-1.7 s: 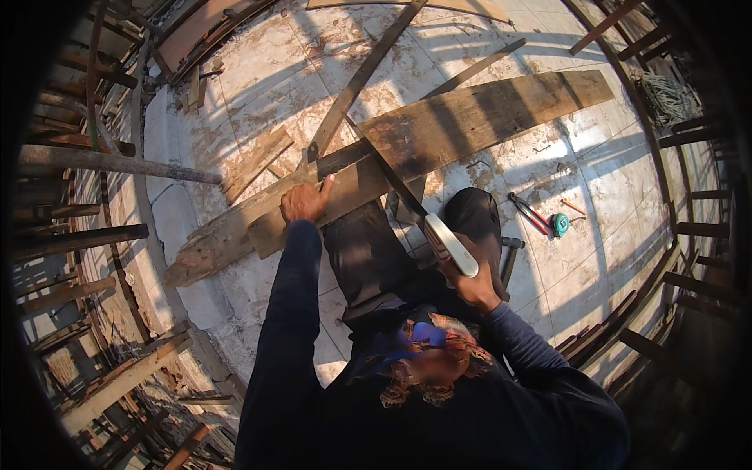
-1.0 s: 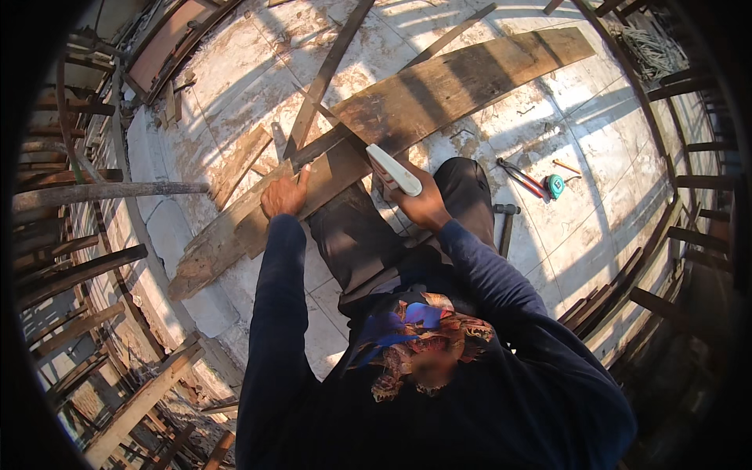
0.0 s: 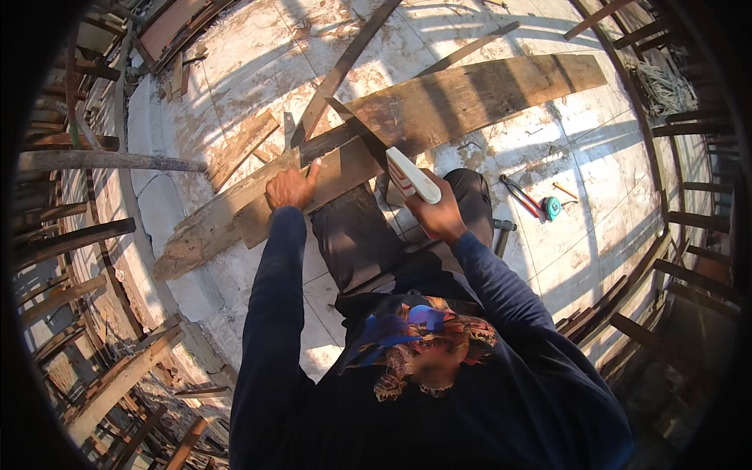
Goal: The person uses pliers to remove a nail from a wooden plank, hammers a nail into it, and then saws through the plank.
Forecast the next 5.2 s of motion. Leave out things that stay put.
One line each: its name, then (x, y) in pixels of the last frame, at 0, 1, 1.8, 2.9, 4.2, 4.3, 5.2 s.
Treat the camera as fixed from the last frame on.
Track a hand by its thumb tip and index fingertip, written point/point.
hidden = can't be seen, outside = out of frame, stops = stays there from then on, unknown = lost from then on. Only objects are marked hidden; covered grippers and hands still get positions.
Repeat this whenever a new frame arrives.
hand saw with white handle: (382, 152) (388, 161) (392, 149) (385, 137) (447, 225) (431, 208) (433, 214)
long notched wooden plank: (418, 116) (413, 120) (408, 123) (411, 119) (399, 127) (399, 126) (393, 127)
left hand: (321, 162)/(298, 181) (322, 157)/(299, 177) (333, 154)/(315, 174) (331, 153)/(313, 173) (323, 159)/(304, 183) (321, 156)/(301, 179) (319, 163)/(299, 185)
right hand: (411, 200)/(409, 182) (414, 210)/(414, 186) (431, 197)/(429, 185) (416, 163)/(416, 161) (494, 287)/(490, 261) (473, 261)/(468, 239) (482, 273)/(475, 248)

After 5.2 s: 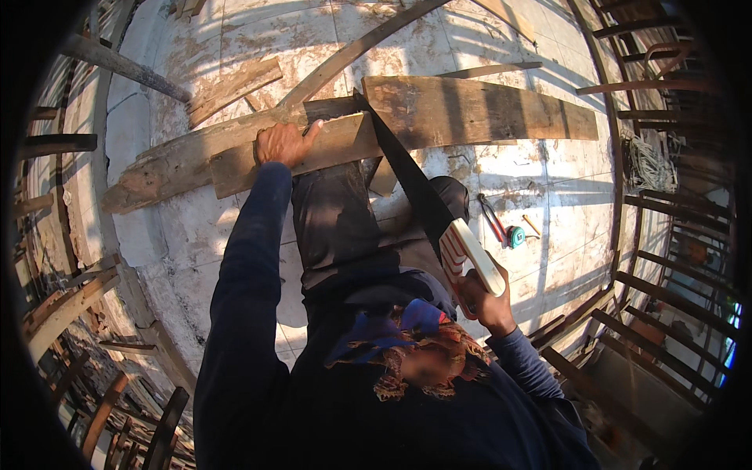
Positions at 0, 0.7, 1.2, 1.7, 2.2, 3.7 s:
hand saw with white handle: (431, 211) (413, 165) (417, 178) (421, 193) (424, 206) (407, 181)
right hand: (465, 281)/(461, 255) (439, 226)/(437, 210) (441, 235)/(443, 220) (445, 247)/(445, 234) (442, 248)/(444, 239) (424, 249)/(428, 226)

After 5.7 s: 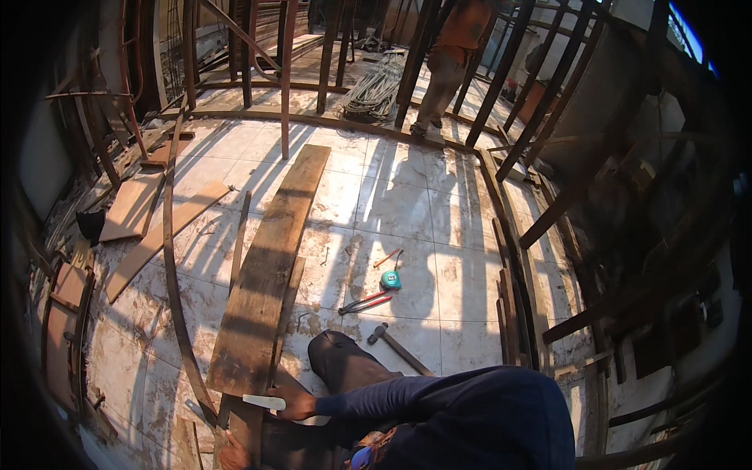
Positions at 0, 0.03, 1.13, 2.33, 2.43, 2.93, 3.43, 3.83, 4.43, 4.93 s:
hand saw with white handle: (247, 401) (247, 400) (251, 401) (290, 408) (319, 405) (322, 407) (316, 405) (272, 404) (301, 404) (309, 407)
long notched wooden plank: (255, 308) (255, 307) (252, 309) (242, 363) (241, 364) (241, 363) (242, 365) (244, 368) (243, 361) (243, 361)
left hand: (231, 433)/(227, 438) (231, 432)/(226, 436) (222, 431)/(219, 442) (233, 433)/(238, 453) (234, 432)/(239, 453) (233, 432)/(239, 453) (232, 430)/(240, 449) (232, 427)/(240, 443) (230, 425)/(236, 441) (230, 430)/(233, 449)
right hand: (278, 412)/(267, 397) (278, 411)/(267, 397) (274, 419)/(264, 399) (342, 410)/(326, 402) (367, 407)/(353, 400) (373, 405)/(357, 398) (365, 403)/(354, 398) (327, 399)/(326, 394) (353, 400)/(339, 396) (362, 405)/(344, 397)

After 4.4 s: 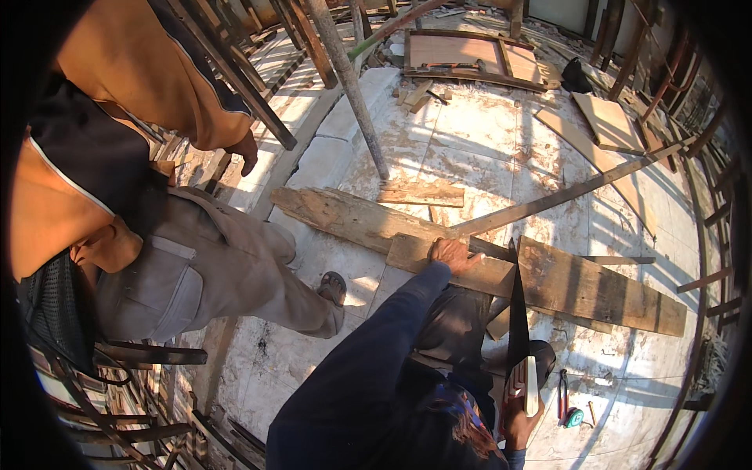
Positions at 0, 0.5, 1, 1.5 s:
hand saw with white handle: (519, 341) (516, 348) (519, 343) (521, 325)
left hand: (482, 257)/(458, 256) (476, 255)/(449, 252) (476, 255)/(448, 254) (463, 249)/(436, 252)
right hand: (518, 391)/(522, 377) (513, 399)/(522, 382) (510, 394)/(519, 378) (511, 379)/(523, 360)

